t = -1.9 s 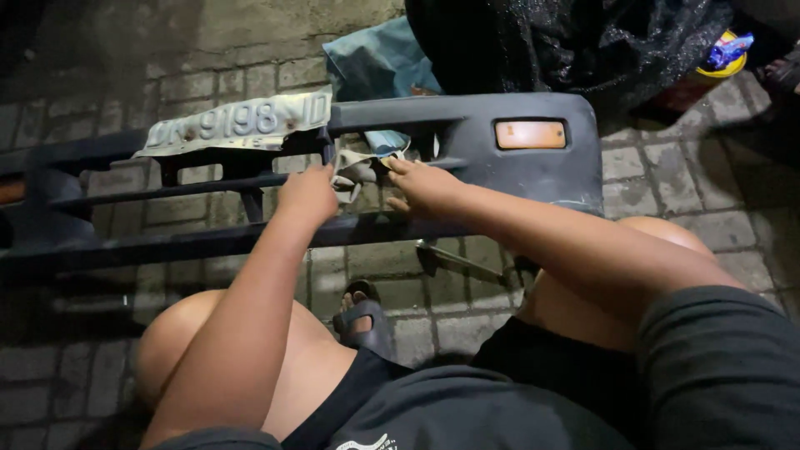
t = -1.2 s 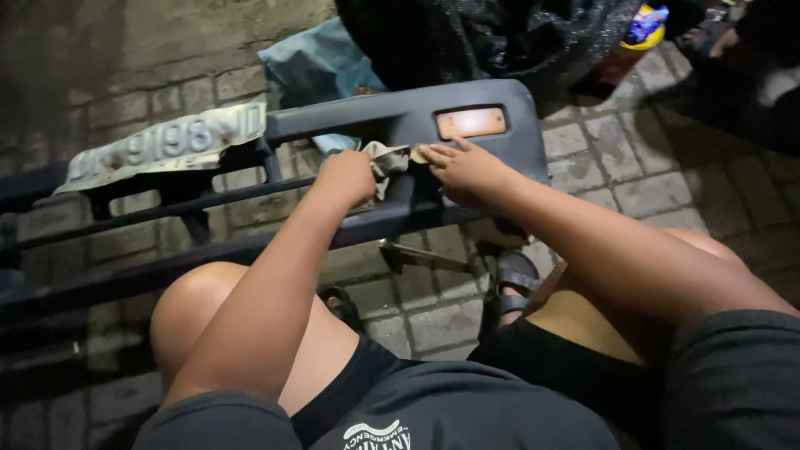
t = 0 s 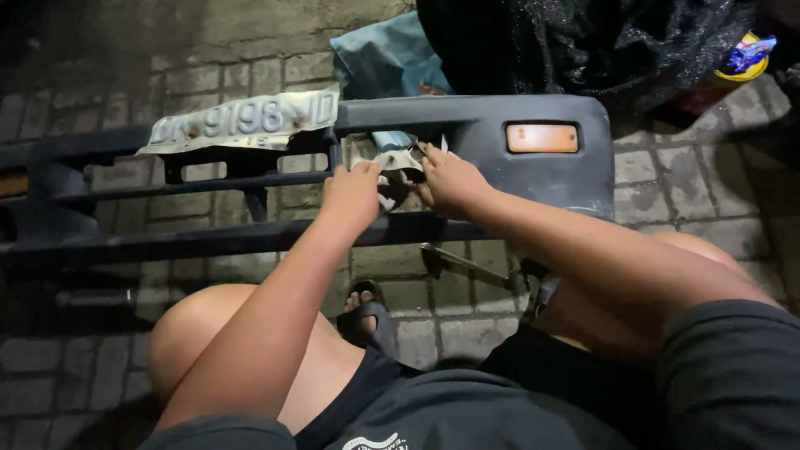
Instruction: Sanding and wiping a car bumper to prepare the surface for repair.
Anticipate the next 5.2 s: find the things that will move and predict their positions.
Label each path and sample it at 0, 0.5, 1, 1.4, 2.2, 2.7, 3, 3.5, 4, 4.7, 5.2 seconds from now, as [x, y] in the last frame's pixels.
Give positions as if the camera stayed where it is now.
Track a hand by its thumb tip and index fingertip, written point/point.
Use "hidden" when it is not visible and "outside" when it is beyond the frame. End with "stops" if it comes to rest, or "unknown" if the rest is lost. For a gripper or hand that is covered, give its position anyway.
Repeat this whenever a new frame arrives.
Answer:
crumpled beige rag: [392, 172] [392, 183] [468, 174] [509, 165] [432, 167] [391, 167] [419, 153] [473, 144] [441, 165] [343, 176] [324, 166]
small tan sandpaper piece: [424, 149] [406, 166] [480, 167] [555, 146] [487, 126] [417, 166] [462, 162] [547, 137] [501, 121] [375, 161] [364, 167]
left hand: [370, 193]/[374, 172] [367, 200]/[371, 184] [447, 182]/[449, 176] [490, 175]/[500, 162] [405, 182]/[410, 156] [376, 175]/[369, 168] [414, 169]/[405, 158] [472, 172]/[475, 140] [417, 178]/[426, 150] [325, 195]/[321, 167] [318, 199]/[316, 166]
right hand: [422, 192]/[424, 160] [427, 203]/[416, 181] [495, 210]/[484, 181] [541, 203]/[556, 164] [465, 177]/[488, 140] [435, 203]/[426, 185] [485, 195]/[475, 177] [541, 179]/[553, 154] [476, 172]/[501, 134] [383, 191]/[380, 170] [373, 197]/[366, 171]

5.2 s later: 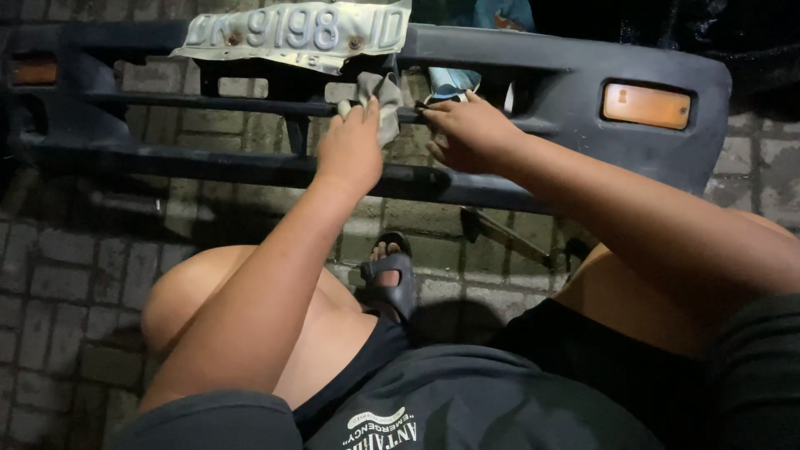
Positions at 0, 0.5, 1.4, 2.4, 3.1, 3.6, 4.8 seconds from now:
crumpled beige rag: [380, 103] [420, 98] [540, 102] [500, 32] [496, 36] [474, 32] [580, 106]
small tan sandpaper piece: [424, 110] [456, 112] [674, 82] [590, 47] [529, 42] [629, 47] [682, 84]
left hand: [367, 140]/[371, 100] [412, 133]/[414, 105] [526, 138]/[533, 104] [477, 46]/[491, 9] [476, 54]/[486, 24] [452, 43]/[454, 10] [541, 141]/[575, 120]
right hand: [429, 147]/[425, 115] [463, 144]/[465, 121] [673, 111]/[672, 86] [622, 80]/[589, 49] [561, 59]/[538, 45] [641, 66]/[636, 48] [688, 110]/[684, 108]

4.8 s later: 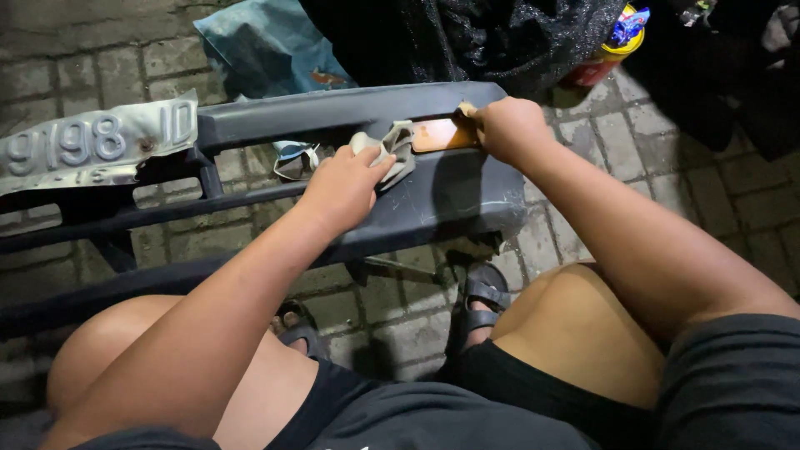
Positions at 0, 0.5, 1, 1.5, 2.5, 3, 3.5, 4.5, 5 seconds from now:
crumpled beige rag: [389, 151] [398, 187] [402, 208] [393, 229] [376, 208] [470, 173] [467, 183] [459, 175] [454, 185]
small tan sandpaper piece: [468, 110] [442, 127] [438, 129] [405, 120] [411, 135] [411, 135] [415, 131] [365, 161] [341, 175]
left hand: [368, 189]/[389, 163] [380, 232]/[406, 205] [376, 251]/[405, 227] [364, 261]/[393, 243] [387, 176]/[371, 175] [404, 168]/[409, 129] [401, 151]/[401, 142] [308, 186]/[307, 181] [325, 186]/[322, 189]
right hand: [479, 130]/[478, 128] [455, 146]/[445, 133] [453, 144]/[451, 142] [442, 136]/[419, 128] [391, 249]/[363, 188] [497, 194]/[493, 169] [492, 214]/[503, 190] [466, 178]/[493, 179] [473, 192]/[482, 189]

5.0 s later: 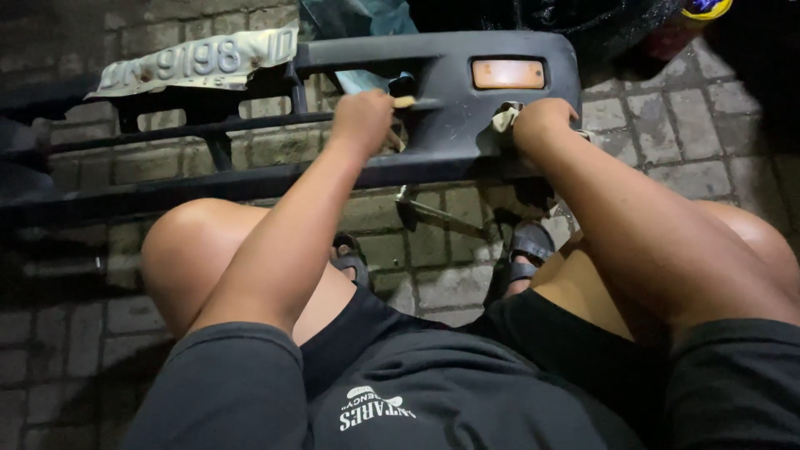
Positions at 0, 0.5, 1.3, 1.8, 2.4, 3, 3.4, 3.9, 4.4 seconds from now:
left hand: [387, 110]/[384, 114] [373, 104]/[369, 110] [411, 117]/[371, 113] [424, 105]/[390, 111] [402, 108]/[371, 112] [399, 112]/[362, 112] [390, 115]/[354, 117] [396, 116]/[361, 112] [414, 125]/[386, 110]
right hand: [524, 125]/[533, 128] [523, 131]/[530, 130] [523, 139]/[527, 135] [524, 140]/[525, 137] [523, 139]/[524, 133] [523, 147]/[524, 140] [524, 141]/[525, 140] [522, 141]/[525, 135] [525, 144]/[526, 145]

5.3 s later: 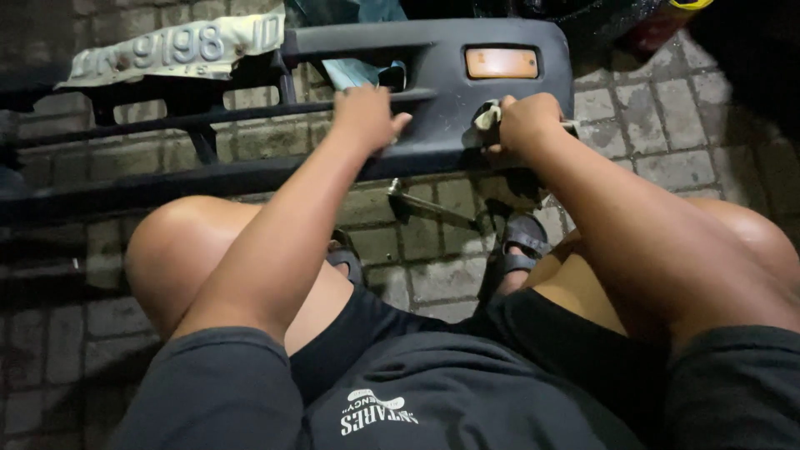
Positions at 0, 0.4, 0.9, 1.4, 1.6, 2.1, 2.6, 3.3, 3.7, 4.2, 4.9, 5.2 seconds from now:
crumpled beige rag: [489, 117] [411, 137] [503, 14] [377, 23] [376, 32] [548, 5] [447, 38] [460, 100] [470, 109] stops
small tan sandpaper piece: hidden hidden hidden [350, 78] [349, 74] [353, 72] [364, 75] [383, 76] [384, 81] stops
left hand: [409, 116]/[381, 99] [387, 103]/[356, 100] [391, 109]/[372, 92] [398, 118]/[379, 105] [396, 117]/[374, 106] [389, 112]/[369, 87] [388, 113]/[370, 94] [357, 93]/[361, 99] [376, 91]/[367, 87] [380, 87]/[386, 87] [394, 93]/[366, 98] [380, 75]/[371, 89]
right hand: [488, 151]/[513, 111] [448, 148]/[428, 119] [506, 36]/outside [397, 57]/outside [379, 48]/[353, 14] [560, 25]/outside [426, 78]/[405, 52] [477, 133]/[471, 99] [509, 140]/[480, 99] [497, 147]/[476, 103] [493, 154]/[480, 106] [480, 150]/[479, 111]

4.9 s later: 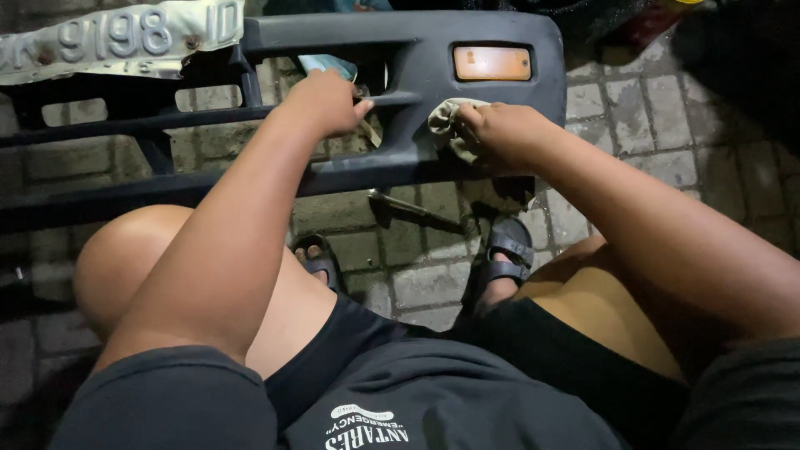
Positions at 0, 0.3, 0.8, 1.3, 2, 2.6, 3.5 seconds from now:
crumpled beige rag: [454, 125] [454, 126] [454, 126] [453, 127] [453, 124] [453, 104] [379, 8]
small tan sandpaper piece: [359, 93] [361, 93] [365, 93] [369, 94] [373, 100] [370, 104] [319, 43]
left hand: [373, 102]/[342, 104] [358, 78]/[348, 92] [372, 103]/[357, 104] [383, 104]/[378, 78] [362, 113]/[361, 105] [358, 118]/[358, 99] [327, 59]/[316, 39]
right hand: [481, 173]/[468, 120] [468, 168]/[467, 125] [480, 172]/[465, 121] [488, 155]/[464, 119] [468, 161]/[466, 125] [475, 124]/[460, 84] [356, 38]/outside

